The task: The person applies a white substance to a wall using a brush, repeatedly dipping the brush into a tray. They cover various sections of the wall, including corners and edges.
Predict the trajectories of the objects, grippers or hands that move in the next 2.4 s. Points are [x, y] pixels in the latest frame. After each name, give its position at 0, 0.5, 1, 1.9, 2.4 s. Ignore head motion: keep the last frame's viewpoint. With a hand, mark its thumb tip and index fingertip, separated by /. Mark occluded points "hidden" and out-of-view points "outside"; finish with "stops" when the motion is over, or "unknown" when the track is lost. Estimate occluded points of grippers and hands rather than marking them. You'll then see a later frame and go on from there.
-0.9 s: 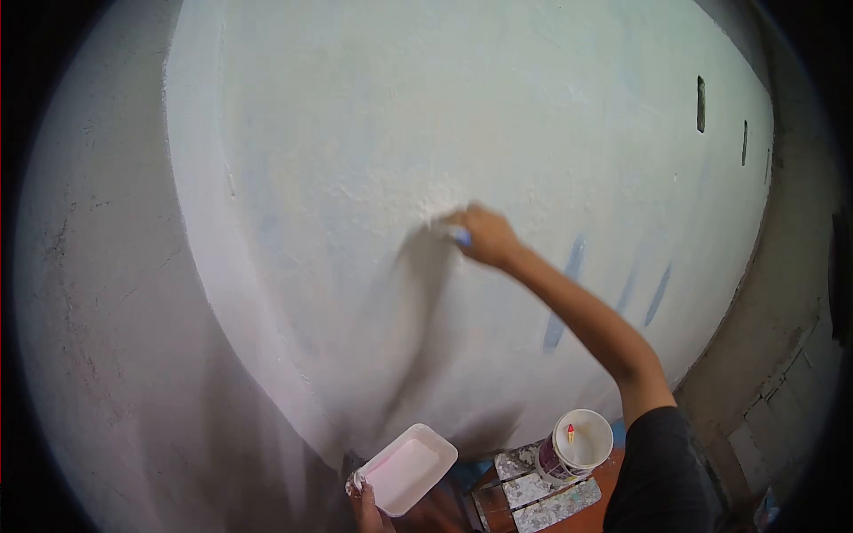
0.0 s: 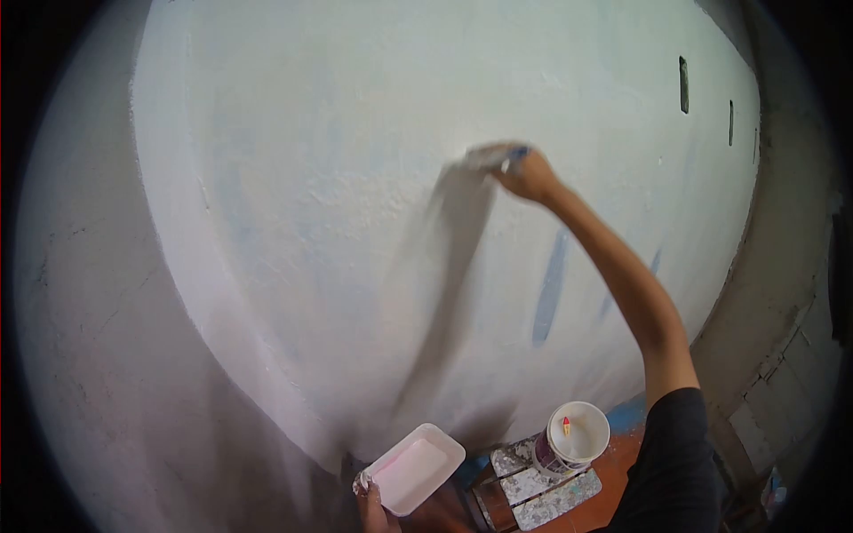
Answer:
paintbrush with blue handle: [496, 159] [507, 197] [542, 62] [551, 76] [541, 202]
white rectangular paint tray: [414, 469] [440, 481] [473, 486] [482, 477] [476, 472]
left hand: [370, 482]/[384, 472] [398, 503]/[407, 488] [436, 511]/[442, 497] [446, 501]/[450, 488] [436, 491]/[440, 478]
right hand: [485, 171]/[473, 158] [514, 200]/[501, 181] [547, 64]/[535, 52] [555, 83]/[546, 63] [542, 207]/[527, 200]

